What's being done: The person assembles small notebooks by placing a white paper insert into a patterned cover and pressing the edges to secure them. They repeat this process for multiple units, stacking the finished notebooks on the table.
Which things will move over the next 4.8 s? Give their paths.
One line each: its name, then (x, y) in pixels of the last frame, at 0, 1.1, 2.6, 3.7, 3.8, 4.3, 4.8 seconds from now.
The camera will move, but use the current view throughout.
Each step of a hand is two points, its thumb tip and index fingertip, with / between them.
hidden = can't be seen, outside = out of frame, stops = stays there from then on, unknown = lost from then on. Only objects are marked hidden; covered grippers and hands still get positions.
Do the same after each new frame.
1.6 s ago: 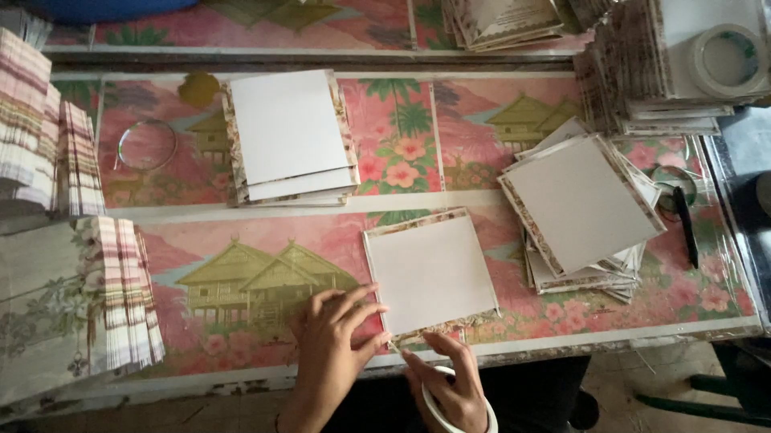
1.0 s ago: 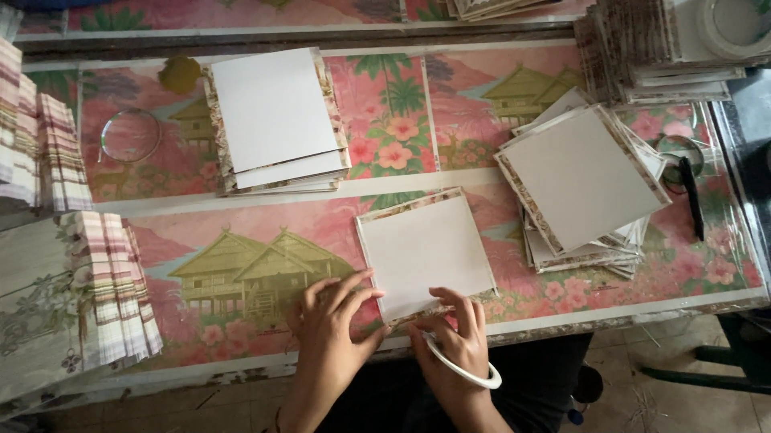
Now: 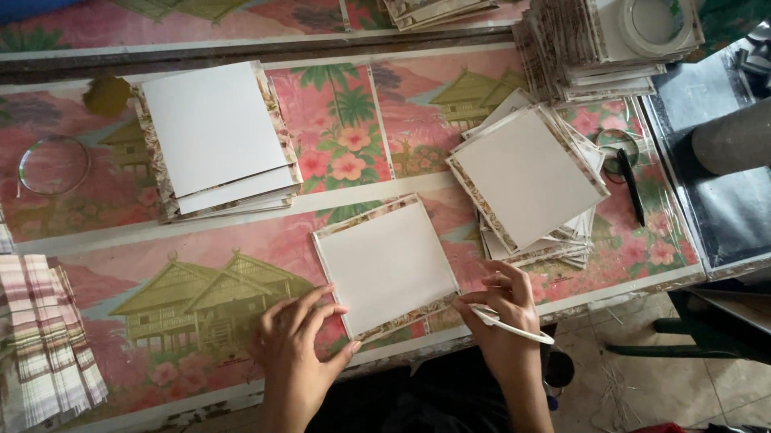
white tape roll: (511, 326) (492, 351) (600, 329) (395, 374) (394, 373) (427, 358) (493, 341)
white card with floral border: (387, 267) (373, 260) (542, 181) stops
white card with floral border: (214, 129) (214, 129) (249, 180) (363, 280) stops
left hand: (356, 345)/(344, 314) (424, 317)/(420, 279) (272, 224)/(274, 212) (324, 349)/(326, 332) stops
right hand: (457, 301)/(463, 300) (448, 321)/(450, 314) (568, 274)/(568, 272) (333, 355)/(338, 355) (331, 354)/(337, 353) (374, 341)/(370, 328) (439, 316)/(444, 317)

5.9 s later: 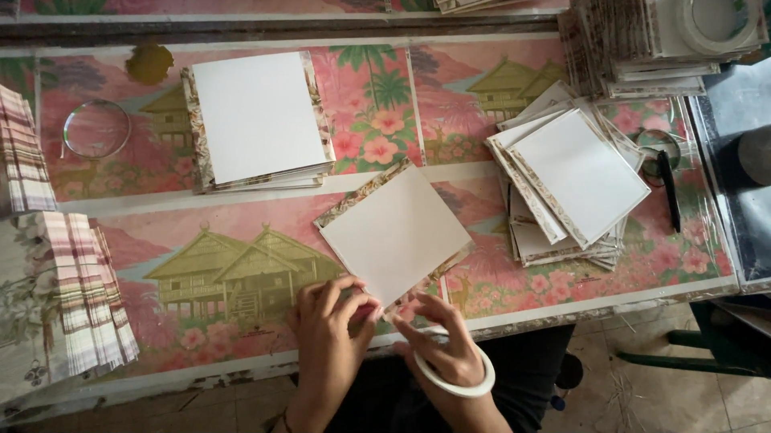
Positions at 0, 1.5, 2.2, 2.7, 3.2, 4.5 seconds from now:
white tape roll: (453, 364) (536, 266) (523, 265) (485, 340) (432, 348) (461, 341)
left hand: (379, 314)/(376, 310) (389, 319)/(372, 319) (387, 319)/(371, 322) (328, 291)/(310, 272) (382, 310)/(373, 298) (392, 329)/(370, 299)
right hand: (403, 343)/(395, 322) (488, 251)/(485, 239) (478, 245)/(477, 241) (439, 322)/(445, 324) (381, 333)/(382, 310) (401, 318)/(403, 308)

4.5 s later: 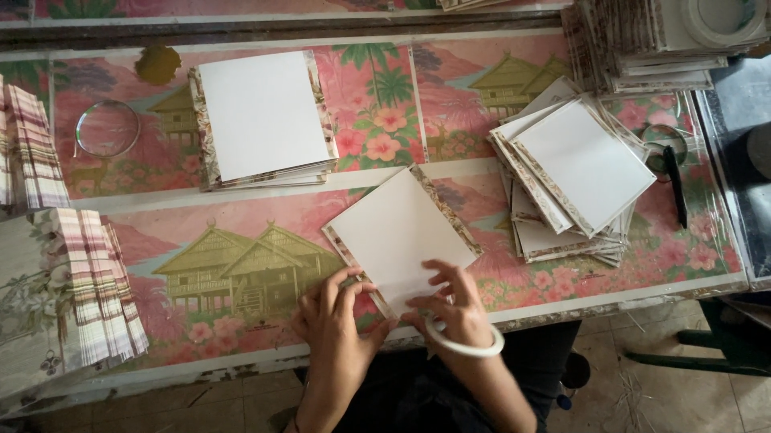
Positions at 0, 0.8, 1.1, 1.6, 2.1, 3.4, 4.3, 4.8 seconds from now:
white tape roll: (464, 336) (534, 273) (522, 303) (456, 349) (473, 360) (581, 291) (481, 330) (495, 288)
white card with floral border: (402, 244) (399, 242) (406, 236) (415, 245) (414, 239) (405, 194) (364, 231) (365, 231)
left hand: (396, 324)/(373, 295) (393, 326)/(375, 297) (369, 297)/(345, 278) (398, 312)/(382, 281) (397, 317)/(382, 291) (399, 323)/(386, 299) (356, 313)/(353, 291) (353, 317)/(349, 298)
right hand: (405, 313)/(407, 304) (488, 249)/(487, 247) (480, 278)/(482, 279) (407, 320)/(420, 324) (419, 330)/(420, 320) (528, 259)/(528, 268) (425, 310)/(425, 309) (441, 263)/(441, 256)

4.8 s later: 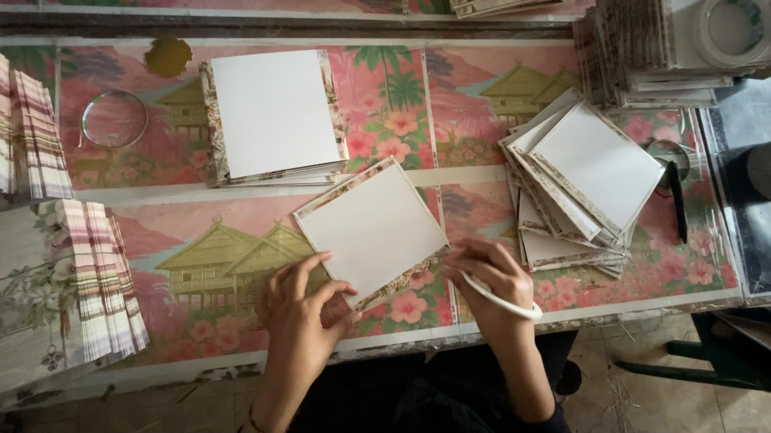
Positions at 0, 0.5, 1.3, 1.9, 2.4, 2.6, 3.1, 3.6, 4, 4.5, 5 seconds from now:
white tape roll: (501, 297) (499, 270) (479, 319) (517, 376) (548, 386) (621, 355) (644, 302) (556, 342) (451, 346) (422, 340) (473, 333)
white card with floral border: (371, 235) (370, 235) (372, 229) (378, 231) (460, 312) (516, 264) (595, 199) stops
white card with floral border: (273, 114) (273, 114) (273, 114) (273, 114) (273, 114) (273, 114) (280, 113) (402, 241) (395, 248) (394, 243) (388, 247)
left hand: (356, 321)/(353, 301) (357, 317)/(348, 296) (405, 287)/(400, 246) (431, 289)/(418, 246) (484, 404)/(489, 329) (402, 252)/(399, 206) (302, 172)/(311, 144) (442, 298)/(435, 274) (360, 303)/(353, 302) (355, 314)/(353, 308) (360, 317)/(352, 311)
right hand: (448, 269)/(449, 263) (455, 250)/(457, 249) (437, 291)/(438, 286) (467, 330)/(468, 330) (502, 351)/(526, 336) (572, 315)/(602, 299) (613, 258)/(642, 248) (513, 295)/(509, 285) (401, 323)/(400, 318) (374, 320)/(372, 317) (416, 307)/(414, 302)

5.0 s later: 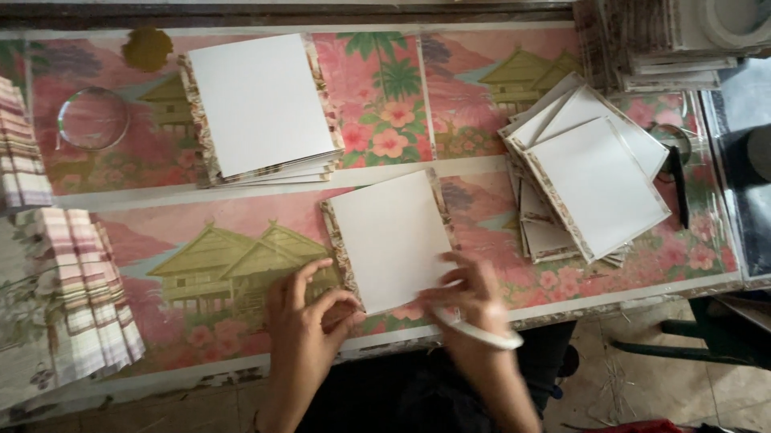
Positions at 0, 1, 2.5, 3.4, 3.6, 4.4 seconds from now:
white card with floral border: (389, 243) (418, 244) (410, 237) stops
left hand: (363, 316)/(354, 309) (362, 271)/(339, 248) (391, 320)/(383, 288) (388, 317)/(381, 288) (401, 315)/(381, 288) (407, 314)/(384, 289)
right hand: (420, 303)/(418, 299) (439, 323)/(443, 322) (420, 311)/(423, 310) stops

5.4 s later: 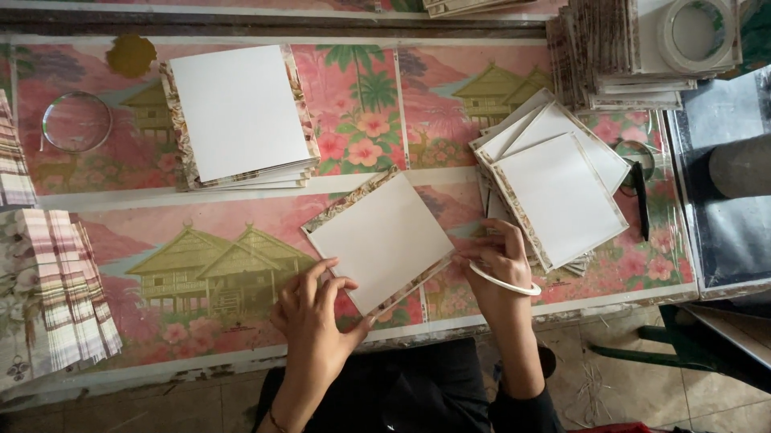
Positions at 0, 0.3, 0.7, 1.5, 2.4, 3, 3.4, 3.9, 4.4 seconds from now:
white tape roll: (504, 279) (496, 281) (455, 333) (432, 347) (461, 323) (522, 300) (483, 327) (423, 345) (443, 337)
white card with floral border: (378, 244) (378, 243) (396, 241) (410, 241) (408, 241) (406, 241) stops
left hand: (371, 325)/(355, 294) (372, 322)/(356, 296) (322, 267)/(302, 248) (368, 303)/(367, 281) (370, 310)/(369, 289) (375, 311)/(368, 290) (333, 272)/(325, 247) (369, 287)/(366, 282) (370, 308)/(366, 282)
right hand: (459, 259)/(461, 255) (461, 253)/(458, 250) (422, 318)/(422, 316) (386, 316)/(387, 308) (407, 304)/(411, 294) (477, 273)/(481, 272) (442, 306)/(444, 303) (375, 326)/(380, 290) (395, 306)/(397, 305)

